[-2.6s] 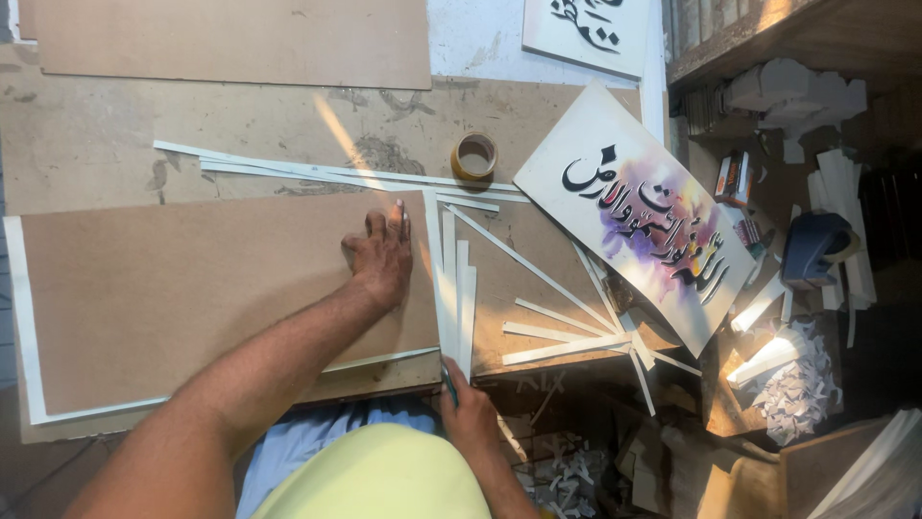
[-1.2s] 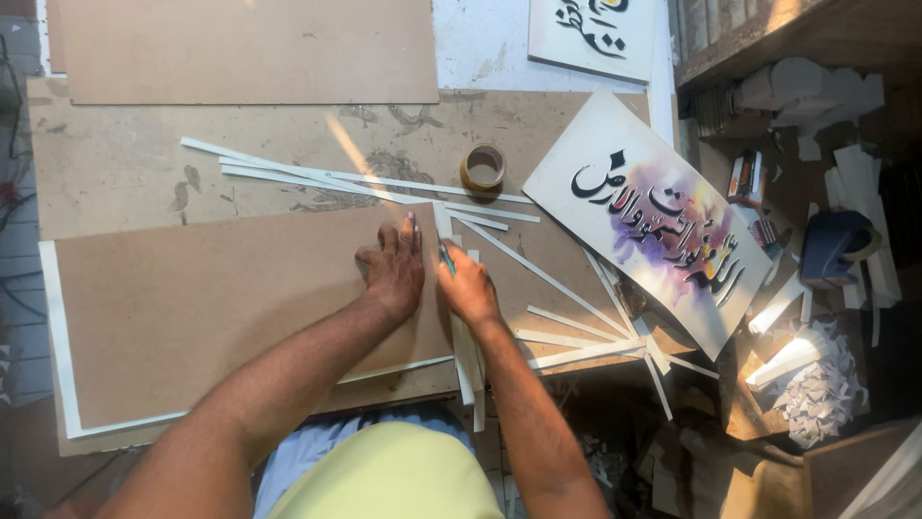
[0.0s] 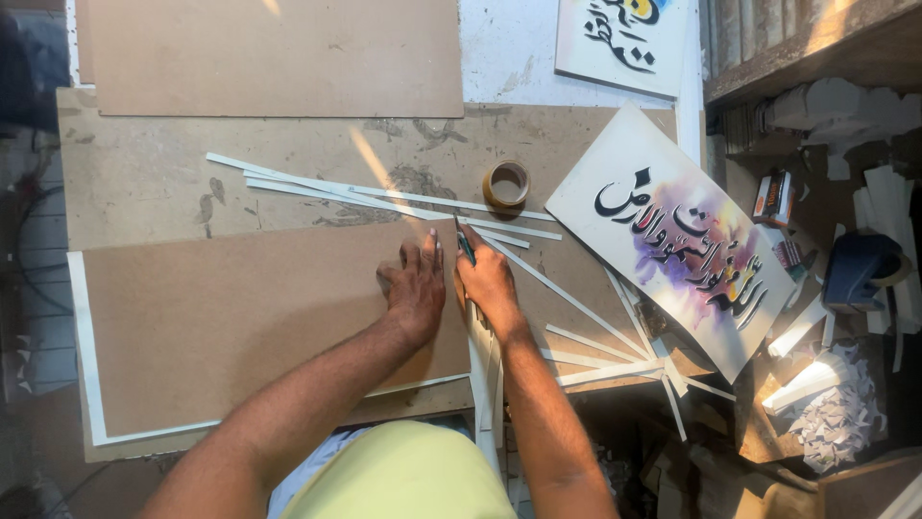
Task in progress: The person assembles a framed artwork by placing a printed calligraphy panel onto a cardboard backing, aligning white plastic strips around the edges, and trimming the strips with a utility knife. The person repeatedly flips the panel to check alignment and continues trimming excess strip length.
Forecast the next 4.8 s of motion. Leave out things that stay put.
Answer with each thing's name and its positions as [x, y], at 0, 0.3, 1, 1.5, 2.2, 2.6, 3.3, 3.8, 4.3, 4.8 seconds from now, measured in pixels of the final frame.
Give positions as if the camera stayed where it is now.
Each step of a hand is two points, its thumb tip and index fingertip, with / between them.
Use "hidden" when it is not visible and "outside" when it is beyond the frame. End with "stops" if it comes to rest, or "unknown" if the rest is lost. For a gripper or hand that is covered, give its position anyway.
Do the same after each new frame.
brown backing board with stack of prints: [271, 326] [274, 329] [264, 332] [274, 324] [281, 316] [286, 308] [229, 346] [254, 356] [306, 333] [330, 329]
teal and red utility knife: [467, 247] [465, 241] [515, 423] [585, 405] [557, 320] stops
bunch of white paper offcuts: [486, 375] [486, 375] [537, 434] hidden hidden hidden hidden hidden hidden hidden
left hand: [425, 301]/[433, 249] [426, 306]/[431, 248] [424, 335]/[435, 241] [429, 334]/[443, 242] [132, 326]/[88, 320] [102, 311]/[93, 320] [67, 444]/[82, 438] [236, 513]/[237, 496] [416, 438]/[427, 426] [496, 395]/[505, 382]
right hand: [462, 253]/[462, 225] [464, 254]/[462, 230] [507, 431]/[515, 398] [571, 411]/[593, 394] [477, 300]/[484, 284] [461, 301]/[467, 291] [386, 233]/[388, 220] [410, 313]/[420, 259] [534, 389]/[538, 355] [492, 357]/[493, 366]

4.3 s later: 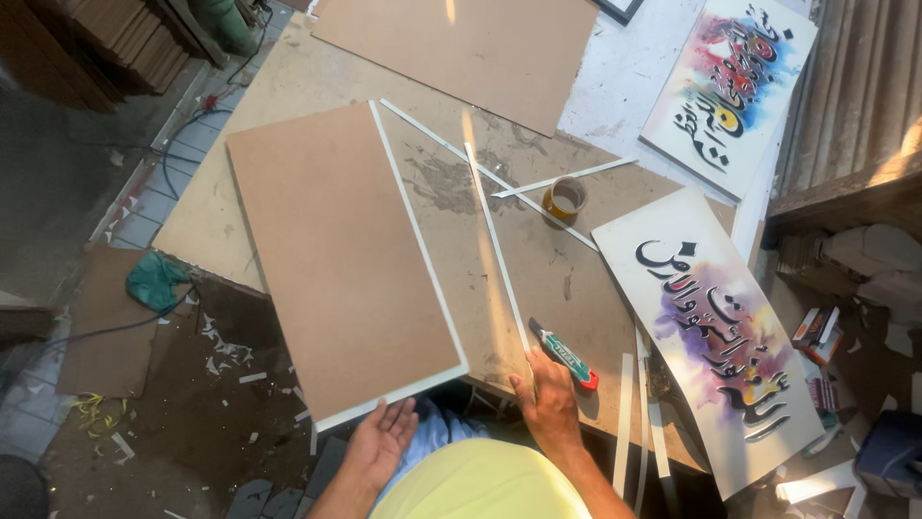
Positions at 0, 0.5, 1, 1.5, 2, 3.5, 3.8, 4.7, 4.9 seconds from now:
brown backing board with stack of prints: [343, 259] [370, 241] [380, 224] [382, 225] [341, 216] stops
left hand: [381, 402]/[395, 399] [475, 366]/[489, 363] [289, 232]/[268, 185] [240, 235]/[226, 173] [208, 254]/[184, 197] [195, 253]/[176, 208] [194, 258]/[173, 212] [184, 228]/[170, 216] [178, 233]/[164, 220]
right hand: [512, 379]/[527, 352] [486, 338]/[483, 350] [506, 310]/[510, 310] [509, 290]/[515, 287] [488, 260]/[502, 254] [438, 320]/[471, 300] stops

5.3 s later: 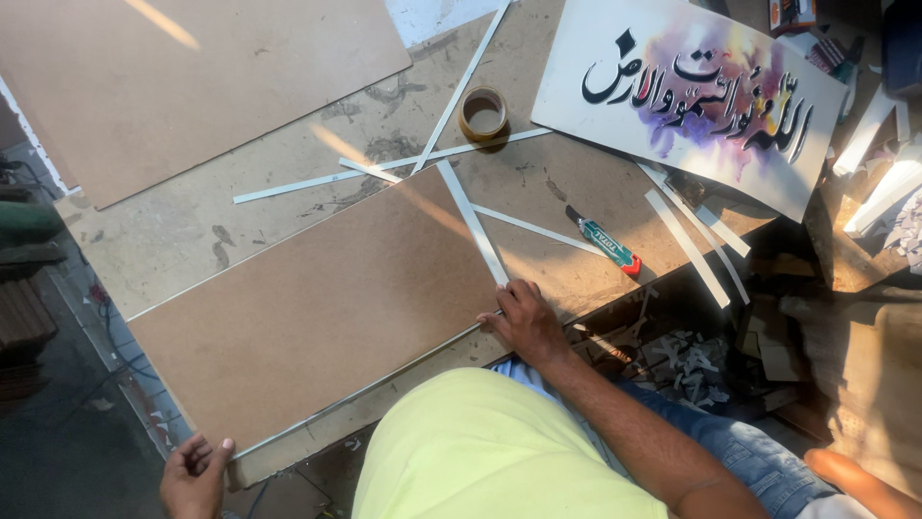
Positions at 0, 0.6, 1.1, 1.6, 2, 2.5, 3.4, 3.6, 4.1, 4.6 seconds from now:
brown backing board with stack of prints: [320, 306] [314, 309] [323, 320] [320, 336] [314, 337] [316, 337] stops
teal and red utility knife: [606, 244] [606, 244] [597, 248] [480, 221] [461, 206] [463, 208] [538, 347] [503, 255] [463, 203] [481, 247]
left hand: [227, 438]/[199, 435] [459, 286]/[431, 212] [455, 295]/[427, 206] [452, 296]/[430, 209] [441, 270]/[438, 210] [439, 270]/[431, 214] [438, 274]/[427, 206] [437, 268]/[429, 211] stops
right hand: [485, 323]/[500, 294] [493, 313]/[507, 295] [596, 267]/[603, 242] [479, 237]/[480, 201] [458, 214]/[454, 183] [459, 217]/[452, 190] [535, 352]/[526, 320] [497, 265]/[494, 231] [454, 208]/[446, 178] [474, 250]/[469, 224]

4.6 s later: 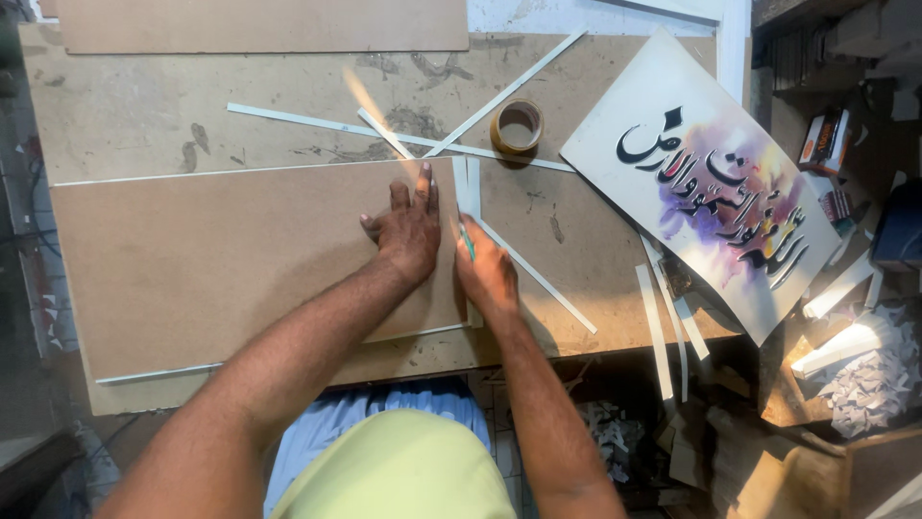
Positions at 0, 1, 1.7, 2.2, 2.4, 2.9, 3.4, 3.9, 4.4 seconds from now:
teal and red utility knife: [467, 241] [459, 187] [461, 231] [482, 367] [495, 285] [464, 189] [464, 187] [473, 280] [493, 355]
left hand: [414, 242]/[429, 185] [416, 244]/[426, 187] [419, 282]/[426, 183] [418, 284]/[427, 180] [419, 280]/[427, 183] [413, 249]/[432, 184] [419, 248]/[432, 183] [423, 282]/[429, 178] [424, 285]/[431, 182]
right hand: [460, 241]/[464, 213] [455, 190]/[461, 158] [457, 237]/[461, 207] [478, 373]/[480, 339] [486, 289]/[491, 256] [457, 191]/[461, 161] [457, 190]/[458, 161] [466, 282]/[470, 252] [491, 365]/[491, 335]

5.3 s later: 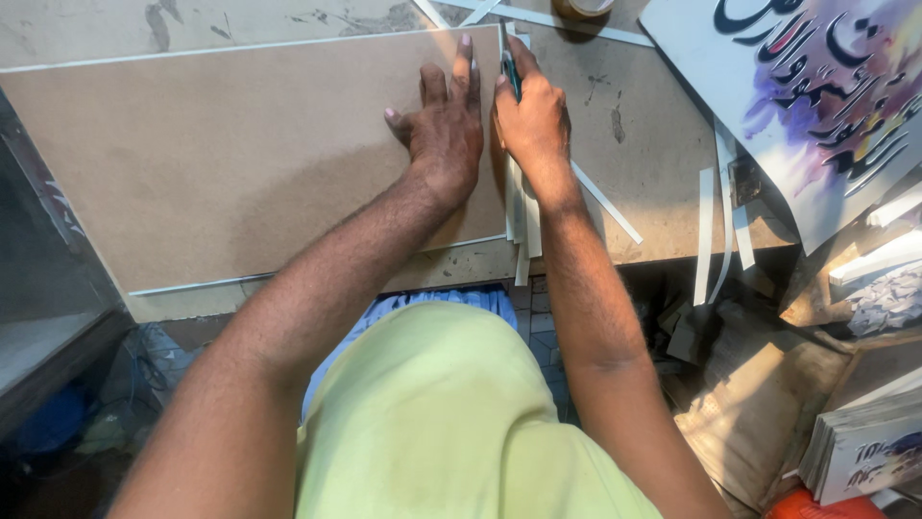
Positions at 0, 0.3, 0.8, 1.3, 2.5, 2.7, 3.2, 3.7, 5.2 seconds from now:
brown backing board with stack of prints: [282, 159] [286, 153] [287, 142] [284, 134] [262, 135] [281, 129] [294, 122] [279, 130] [286, 122]
teal and red utility knife: [511, 72] [514, 67] [522, 183] [551, 243] [661, 333] [634, 251] [633, 172] stops
left hand: [424, 153]/[482, 76] [437, 157]/[481, 71] [448, 170]/[472, 51] [454, 174]/[478, 36] [444, 157]/[432, 72] [295, 110]/[231, 60] [113, 106]/[53, 95] [47, 105]/[35, 79] [95, 141]/[65, 113]
right hand: [506, 74]/[514, 24] [508, 76]/[510, 31] [516, 187]/[519, 149] [539, 244]/[553, 207] [638, 315]/[662, 313] [627, 250]/[656, 241] [496, 123]/[546, 88] [525, 122]/[532, 105] [544, 165]/[560, 144]

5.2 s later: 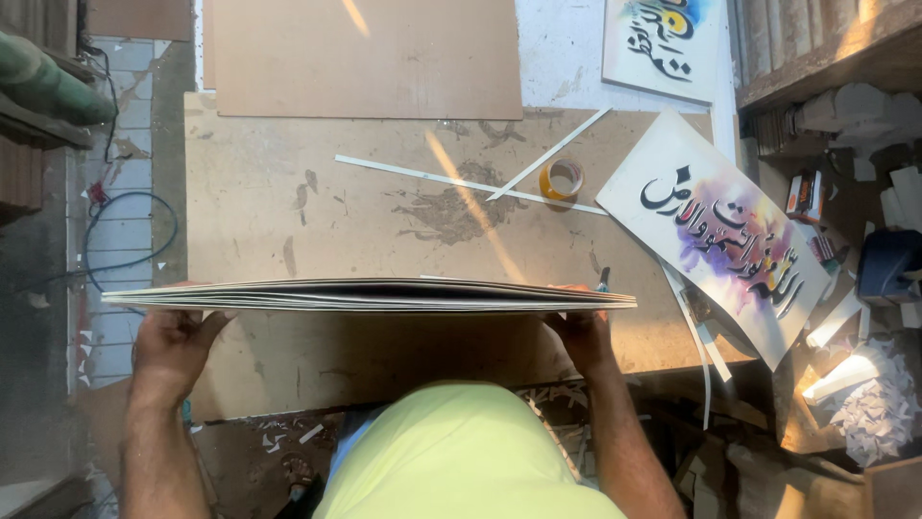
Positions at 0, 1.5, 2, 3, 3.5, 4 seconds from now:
brown backing board with stack of prints: [372, 297] [388, 309] [398, 316] stops
left hand: [230, 318]/[217, 300] [408, 378]/[355, 391] [510, 402]/[454, 413] [523, 408]/[478, 422] [520, 408]/[477, 422] [528, 400]/[481, 419]
right hand: [543, 314]/[551, 300] [510, 337]/[512, 330] [529, 355]/[523, 350] [561, 300]/[547, 284] stops

